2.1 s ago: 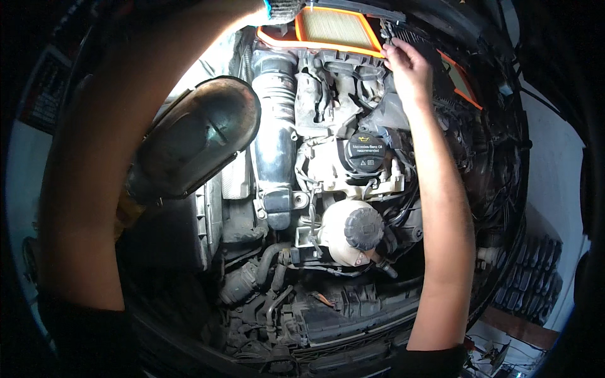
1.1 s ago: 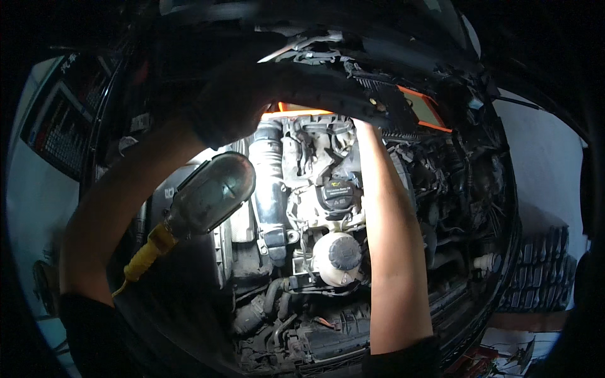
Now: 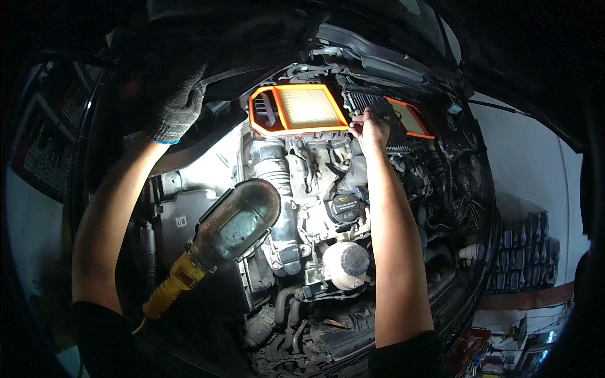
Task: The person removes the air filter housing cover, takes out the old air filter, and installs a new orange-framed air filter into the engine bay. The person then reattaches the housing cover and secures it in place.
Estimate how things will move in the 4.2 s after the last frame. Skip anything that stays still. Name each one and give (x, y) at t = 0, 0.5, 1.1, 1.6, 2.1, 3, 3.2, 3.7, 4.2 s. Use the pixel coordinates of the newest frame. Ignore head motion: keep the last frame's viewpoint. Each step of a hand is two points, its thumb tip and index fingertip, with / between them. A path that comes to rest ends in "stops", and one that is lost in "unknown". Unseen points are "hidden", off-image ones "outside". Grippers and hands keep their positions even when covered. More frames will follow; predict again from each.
black plastic air filter housing cover: (232, 57) (235, 64) (244, 65) (241, 67) (243, 69) (248, 71) (242, 69) (236, 71) (243, 77)
left hand: (199, 84)/(204, 66) (202, 78)/(196, 59) (203, 82)/(202, 59) (207, 78)/(204, 56) (212, 82)/(208, 58) (210, 85)/(208, 61) (199, 84)/(197, 62) (198, 78)/(201, 57) (207, 72)/(204, 53)
right hand: (368, 107)/(360, 113) (365, 98)/(345, 107) (325, 89)/(324, 83) (313, 93)/(318, 93) (286, 94)/(285, 90) (280, 87)/(275, 82) (273, 84)/(270, 85) (279, 83)/(275, 83) (272, 85)/(267, 83)

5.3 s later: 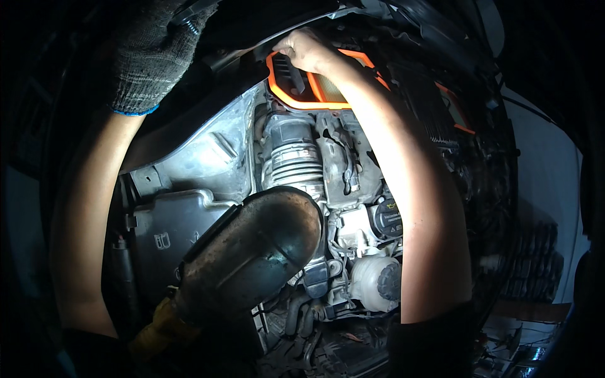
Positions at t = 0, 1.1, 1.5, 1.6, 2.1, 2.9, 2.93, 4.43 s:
orange-framed air filter: (323, 85) (340, 76) (341, 79) (348, 80) (356, 83) (330, 75) (330, 75) (327, 89)
left hand: (202, 5)/outside (206, 7)/outside (203, 11)/outside (199, 11)/outside (195, 16)/outside (195, 19)/outside stops
right hand: (279, 49)/(274, 47) (276, 65)/(275, 60) (280, 61)/(285, 66) (296, 48)/(300, 53) (296, 62)/(300, 59) (302, 123)/(295, 103) (302, 122)/(295, 103) (301, 53)/(293, 44)

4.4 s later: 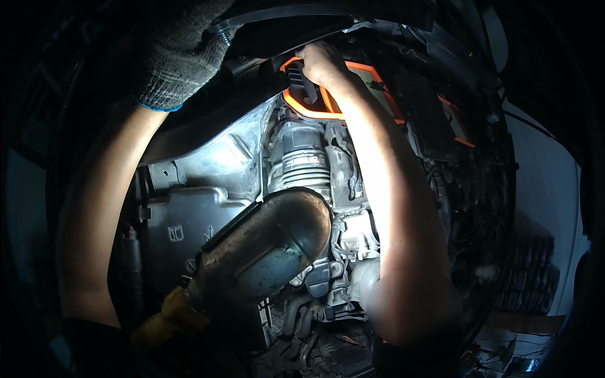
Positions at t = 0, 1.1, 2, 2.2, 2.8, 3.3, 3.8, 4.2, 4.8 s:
black plastic air filter housing cover: (288, 26) (288, 29) (287, 28) (284, 29) (281, 30) (279, 33) stops
left hand: (220, 27)/outside (217, 40)/(219, 7) (222, 32)/(227, 3) (223, 24)/outside (219, 22)/outside (222, 24)/outside (225, 18)/outside (222, 21)/outside (218, 24)/outside
right hand: (309, 62)/(302, 53) (300, 55)/(291, 50) (298, 55)/(292, 52) (296, 57)/(291, 50) (288, 55)/(287, 52) (279, 50)/(281, 47) (279, 47)/(282, 41) (282, 50)/(282, 50) (282, 61)/(282, 55)

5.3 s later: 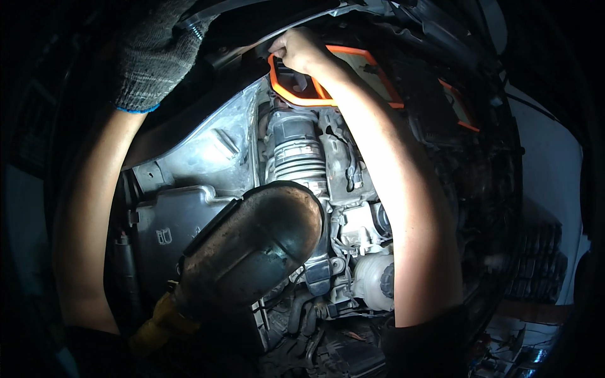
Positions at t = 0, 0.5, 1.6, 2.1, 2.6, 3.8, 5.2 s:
orange-framed air filter: (320, 87) (347, 73) (342, 74) (352, 71) (352, 71) (342, 75) (346, 81)
left hand: (200, 15)/outside (214, 16)/outside (211, 12)/outside (209, 12)/outside (214, 11)/outside (187, 38)/(192, 3) (199, 29)/outside
right hand: (273, 52)/(271, 49) (274, 55)/(283, 58) (276, 49)/(279, 49) (285, 63)/(276, 51) (286, 63)/(276, 49) (271, 57)/(287, 79) (383, 59)/(374, 47)

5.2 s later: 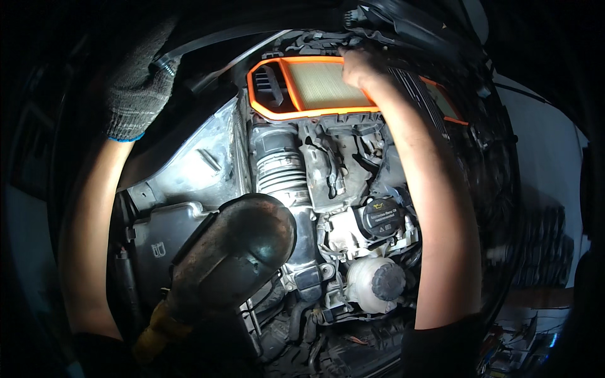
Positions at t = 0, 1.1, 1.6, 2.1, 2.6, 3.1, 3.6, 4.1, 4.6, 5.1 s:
black plastic air filter housing cover: (225, 45) outside (343, 38) (318, 28) (335, 49) (331, 52) (313, 51) (295, 55) stops
left hand: (169, 60)/(170, 29) (123, 22)/outside (277, 47)/(316, 41) (278, 65)/(278, 40) (283, 84)/(288, 75) (274, 98)/(274, 92) (281, 70)/(279, 60) (277, 57)/(281, 47) (266, 55)/(271, 43) (260, 62)/(258, 49)
right hand: (353, 63)/(344, 52) (358, 66)/(355, 54) (357, 69)/(355, 56) (362, 58)/(361, 46) (377, 46)/(371, 52) (373, 42)/(362, 44) (367, 48)/(362, 45) (369, 51)/(373, 30) (367, 41)/(366, 40) (378, 32)/(370, 54)

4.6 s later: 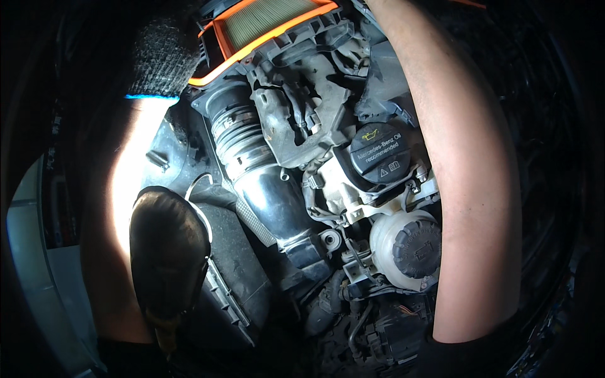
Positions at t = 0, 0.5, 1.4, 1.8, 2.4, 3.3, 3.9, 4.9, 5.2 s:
black plastic air filter housing cover: (216, 8) (209, 9) (223, 4) (234, 2) (268, 2) (278, 8) (255, 15) (233, 22) (238, 16)
left hand: (180, 29)/(183, 16) (185, 37)/(179, 28) (200, 28)/(196, 23) (210, 38)/(210, 26) (237, 60)/(237, 25) (229, 75)/(237, 20) (235, 57)/(240, 10) (244, 63)/(236, 25) (244, 54)/(243, 21)

